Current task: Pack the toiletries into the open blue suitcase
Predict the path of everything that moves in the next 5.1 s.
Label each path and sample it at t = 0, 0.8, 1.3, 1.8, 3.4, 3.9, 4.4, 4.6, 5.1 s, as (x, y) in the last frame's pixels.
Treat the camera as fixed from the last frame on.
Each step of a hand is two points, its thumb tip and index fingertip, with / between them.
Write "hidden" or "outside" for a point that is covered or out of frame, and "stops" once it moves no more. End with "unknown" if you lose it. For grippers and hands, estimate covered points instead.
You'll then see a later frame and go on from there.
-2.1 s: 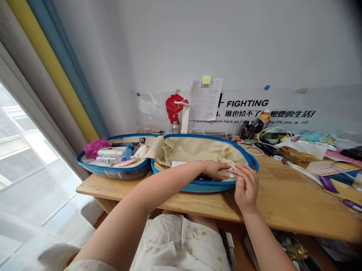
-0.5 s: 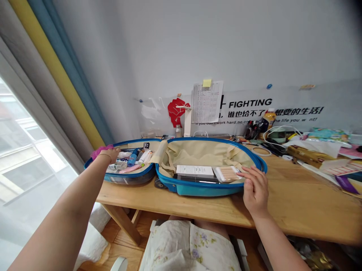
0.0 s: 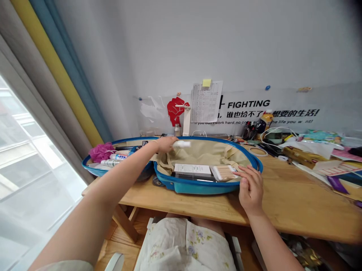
slim white tube: (182, 144) (185, 160) stops
green-labelled white bottle: (110, 163) (110, 163) (116, 163) hidden (183, 156) stops
small blue bottle: (133, 151) (133, 151) (133, 151) (133, 151) (133, 151) (144, 140) (154, 130) (201, 150) (216, 162)
left hand: (172, 148)/(178, 141) (177, 146)/(180, 143) (109, 165)/(118, 161) unknown

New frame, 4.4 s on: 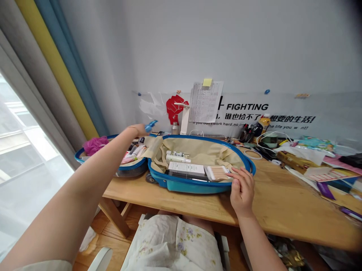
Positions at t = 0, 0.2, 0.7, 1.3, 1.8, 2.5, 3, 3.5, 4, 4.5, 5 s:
small blue bottle: (150, 126) (196, 149) (210, 162) stops
toothpaste tube: (116, 152) (116, 152) (116, 152) (116, 152) (116, 152) (121, 154) (119, 135) (197, 146) (213, 156) (208, 157) (208, 157)
left hand: (151, 137)/(148, 135) (191, 154)/(190, 149) (206, 165)/(204, 162) (202, 150)/(205, 146) (122, 147)/(119, 145) (116, 157)/(119, 151) (119, 141)/(118, 135) (188, 149)/(191, 143) (206, 157)/(205, 153) (199, 148)/(202, 142) (166, 138)/(166, 139)

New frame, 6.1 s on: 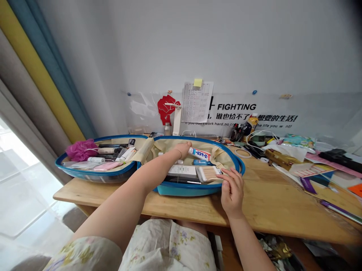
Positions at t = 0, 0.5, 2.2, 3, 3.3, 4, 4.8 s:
small white stick tube: hidden hidden (168, 145) (187, 162) (187, 161) (188, 162) hidden
left hand: (190, 155)/(190, 150) (193, 153)/(191, 150) (173, 146)/(171, 145) (180, 165)/(189, 160) (181, 164)/(187, 158) (182, 165)/(181, 162) (174, 158)/(172, 156)

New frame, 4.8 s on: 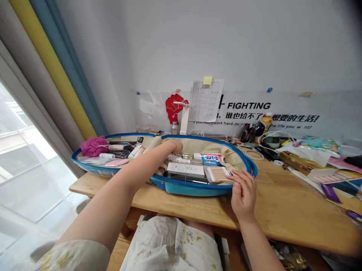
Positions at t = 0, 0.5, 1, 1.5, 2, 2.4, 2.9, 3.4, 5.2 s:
left hand: (182, 157)/(180, 155) (171, 157)/(170, 155) (182, 163)/(180, 157) (193, 163)/(193, 159) unknown

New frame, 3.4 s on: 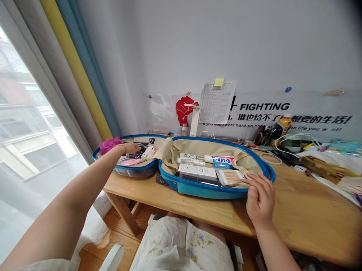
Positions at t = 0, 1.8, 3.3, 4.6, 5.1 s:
small white bottle: (122, 155) (122, 155) (123, 155) (189, 154) (188, 154)
left hand: (143, 150)/(137, 153) (180, 160)/(187, 158) (126, 154)/(126, 151) (189, 152)/(190, 150) (139, 144)/(138, 141)

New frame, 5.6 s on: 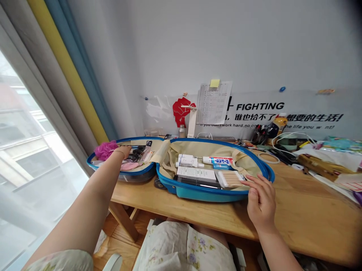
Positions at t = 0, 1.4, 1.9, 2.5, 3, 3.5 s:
pale pink and white tube: (146, 154) hidden hidden (146, 153) (189, 146) (190, 152)

